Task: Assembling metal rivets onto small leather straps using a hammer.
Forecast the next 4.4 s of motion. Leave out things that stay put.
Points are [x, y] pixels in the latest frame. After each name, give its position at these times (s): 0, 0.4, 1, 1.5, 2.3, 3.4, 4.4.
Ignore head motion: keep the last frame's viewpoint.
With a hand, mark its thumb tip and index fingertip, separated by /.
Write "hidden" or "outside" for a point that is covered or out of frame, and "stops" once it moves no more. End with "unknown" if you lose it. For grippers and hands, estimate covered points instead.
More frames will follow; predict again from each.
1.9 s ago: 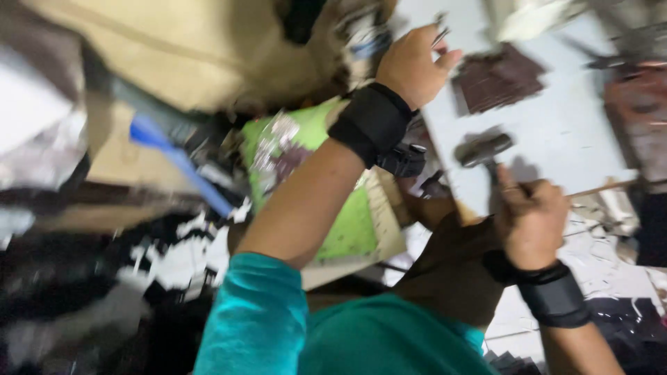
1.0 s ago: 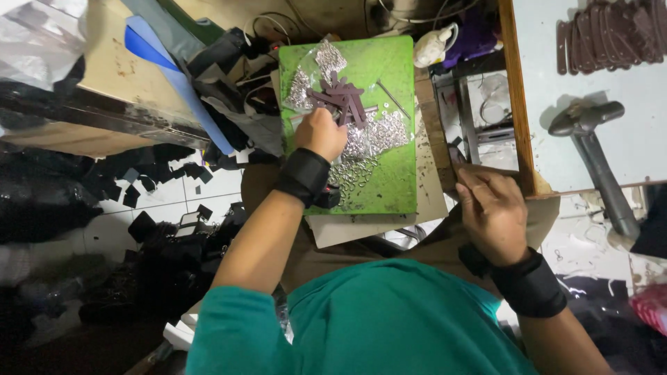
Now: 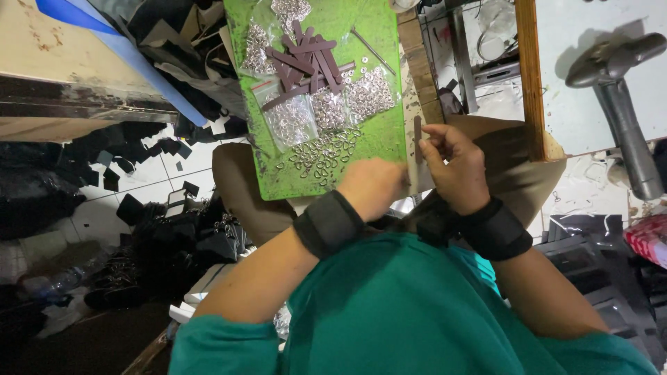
ball-peen hammer: [621, 106] [621, 106] [621, 106] [621, 106] [621, 106] [605, 101] [417, 132]
small metal punch: hidden [371, 124] [386, 126] [392, 121] [393, 120] [391, 118] [396, 121]
brown leather strap: [418, 139] [397, 147] [398, 151] [398, 149] [397, 150] hidden hidden
left hand: [402, 183]/[398, 176] [373, 127]/[377, 133] [389, 131]/[395, 128] [393, 124]/[398, 122] [393, 123]/[398, 122] [389, 124]/[381, 130] [397, 124]/[387, 133]
right hand: [423, 143]/[424, 129] [401, 150]/[395, 138] [401, 148]/[396, 134] [402, 148]/[395, 135] [400, 149]/[395, 135] [597, 134]/[616, 105] [427, 151]/[421, 128]

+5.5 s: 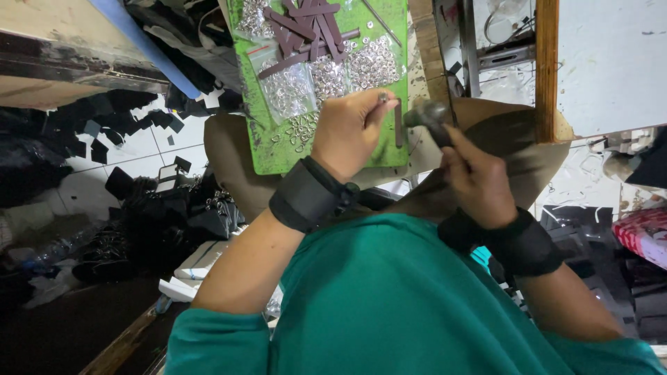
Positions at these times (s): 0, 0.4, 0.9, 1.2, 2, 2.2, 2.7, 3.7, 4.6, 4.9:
ball-peen hammer: [438, 130] [450, 131] [450, 133] [450, 133] [453, 125] [445, 130] [438, 130] [455, 117] [453, 129] [451, 128]
small metal punch: [384, 99] [389, 112] [395, 113] [395, 113] [401, 115] [400, 116] [402, 119] [375, 136] [393, 136] [394, 136]
left hand: [390, 103]/[393, 104] [394, 120]/[396, 120] [398, 119]/[403, 119] [398, 119]/[401, 120] [399, 121]/[394, 126] [400, 121]/[392, 129] [398, 125]/[389, 131] [381, 139]/[385, 139] [395, 139]/[396, 144] [396, 140]/[397, 140]
right hand: [447, 151]/[440, 126] [458, 149]/[453, 127] [458, 151]/[454, 127] [458, 152]/[453, 128] [461, 145]/[455, 116] [453, 150]/[449, 116] [456, 159]/[451, 125] [455, 132]/[444, 135] [459, 143]/[455, 120] [458, 145]/[455, 121]

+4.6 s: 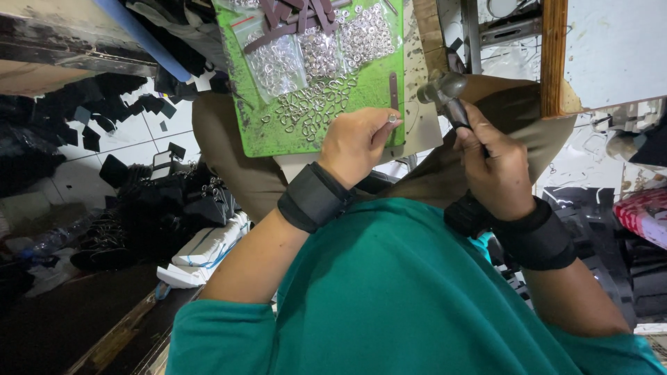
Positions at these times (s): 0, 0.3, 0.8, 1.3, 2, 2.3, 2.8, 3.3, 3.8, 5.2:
ball-peen hammer: [455, 110] [453, 110] [452, 113] [450, 120] [442, 121] [416, 116] [521, 88] [653, 31] outside [659, 53]
small metal punch: [392, 119] [393, 119] [393, 120] [398, 121] [402, 119] [399, 123] [382, 56] [455, 1] outside hidden
left hand: [395, 123]/[396, 127] [396, 123]/[397, 123] [395, 123]/[398, 122] [395, 123]/[400, 124] [391, 128]/[397, 117] [395, 129]/[393, 133] [378, 77]/[378, 68] [387, 73]/[383, 69] outside [311, 16]/[306, 32]
right hand: [462, 126]/[458, 101] [461, 127]/[459, 101] [459, 128]/[456, 104] [460, 140]/[455, 110] [462, 154]/[456, 150] [420, 134]/[418, 115] [515, 112]/[520, 75] [628, 82]/[655, 30] [639, 72]/[666, 20] [589, 72]/[617, 29]

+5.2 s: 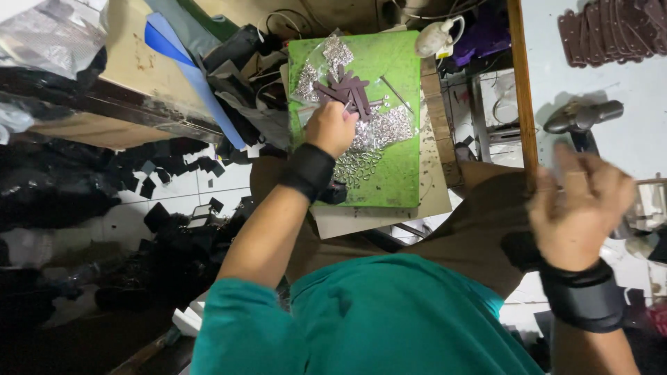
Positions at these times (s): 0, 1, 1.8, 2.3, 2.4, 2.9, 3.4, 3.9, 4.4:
small metal punch: hidden [413, 178] [395, 153] [403, 155] [406, 155] [411, 156] [412, 155] [413, 156] [414, 160]
brown leather strap: hidden [410, 181] [411, 172] [408, 170] [408, 170] [409, 169] [409, 170] [406, 173] [399, 173]
left hand: [351, 116]/[346, 126] [414, 192]/[404, 193] [398, 157]/[398, 157] [409, 161]/[408, 159] [409, 160]/[410, 159] [411, 157]/[415, 160] [412, 158]/[414, 160] [413, 161]/[409, 163] [414, 167]/[406, 167]
right hand: [550, 169]/[561, 142] [416, 188]/[412, 186] [416, 188]/[415, 178] [415, 186]/[412, 175] [415, 185]/[412, 174] [415, 183]/[412, 172] [416, 184]/[413, 171] [413, 185]/[411, 173] [416, 190]/[413, 176]

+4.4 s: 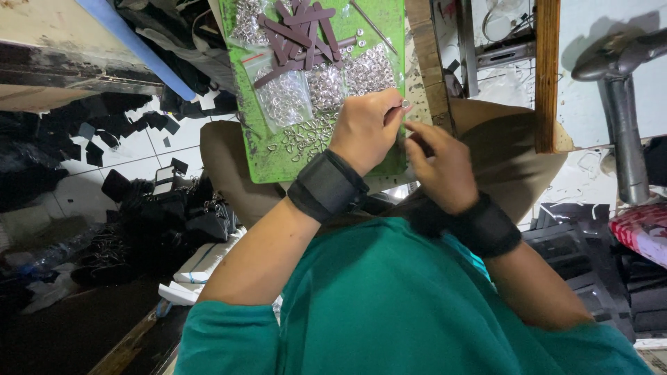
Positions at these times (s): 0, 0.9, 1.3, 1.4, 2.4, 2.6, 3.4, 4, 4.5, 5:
ball-peen hammer: [621, 108] [461, 107] [468, 106] [430, 103] [417, 150] [452, 137] stops
small metal punch: [404, 104] [403, 95] [406, 96] [404, 95] [374, 108] [376, 116] [385, 114] [374, 119] [388, 121] [388, 121]
left hand: [404, 113]/[395, 115] [401, 100]/[392, 109] [405, 101]/[397, 104] [405, 101]/[399, 104] [384, 112]/[383, 114] [386, 123]/[385, 121] [391, 118]/[390, 120] [383, 124]/[385, 122] [390, 125]/[396, 124] [391, 124]/[394, 125]
right hand: [408, 141]/[403, 124] [466, 132]/[468, 96] [465, 127]/[463, 89] [439, 127]/[436, 100] [426, 171]/[421, 145] [455, 156]/[456, 128] [462, 151]/[461, 128] [463, 153]/[461, 132] stops

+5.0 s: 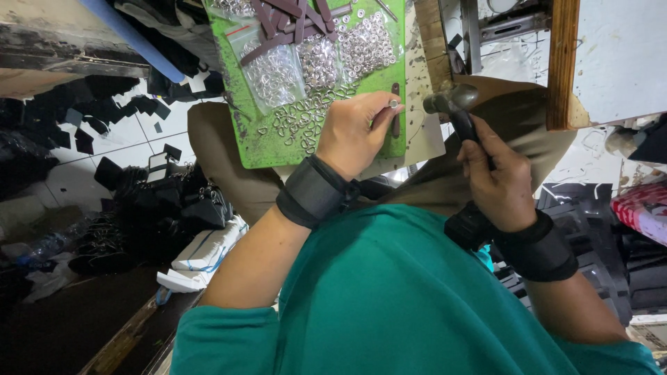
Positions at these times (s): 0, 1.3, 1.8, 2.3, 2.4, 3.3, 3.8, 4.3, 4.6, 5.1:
ball-peen hammer: [463, 123] [431, 121] [445, 120] [441, 124] [440, 124] [433, 103] [422, 108] [471, 117] [464, 122] [459, 123]
small metal punch: [393, 104] [392, 109] [398, 112] [396, 110] [395, 110] [401, 108] [378, 117] [381, 118] [387, 122] [394, 126]
left hand: [396, 107]/[400, 108] [386, 120]/[391, 115] [388, 123]/[381, 128] [392, 115]/[388, 116] [392, 115]/[391, 114] [400, 116]/[396, 117] [384, 123]/[385, 121] [390, 130]/[393, 120] [390, 128]/[393, 127] [395, 129]/[399, 130]
right hand: [472, 141]/[467, 115] [443, 148]/[437, 112] [457, 150]/[456, 105] [451, 152]/[450, 108] [450, 153]/[449, 109] [446, 126]/[439, 97] [429, 127]/[427, 97] [474, 143]/[479, 105] [472, 141]/[469, 111] [467, 142]/[464, 112]

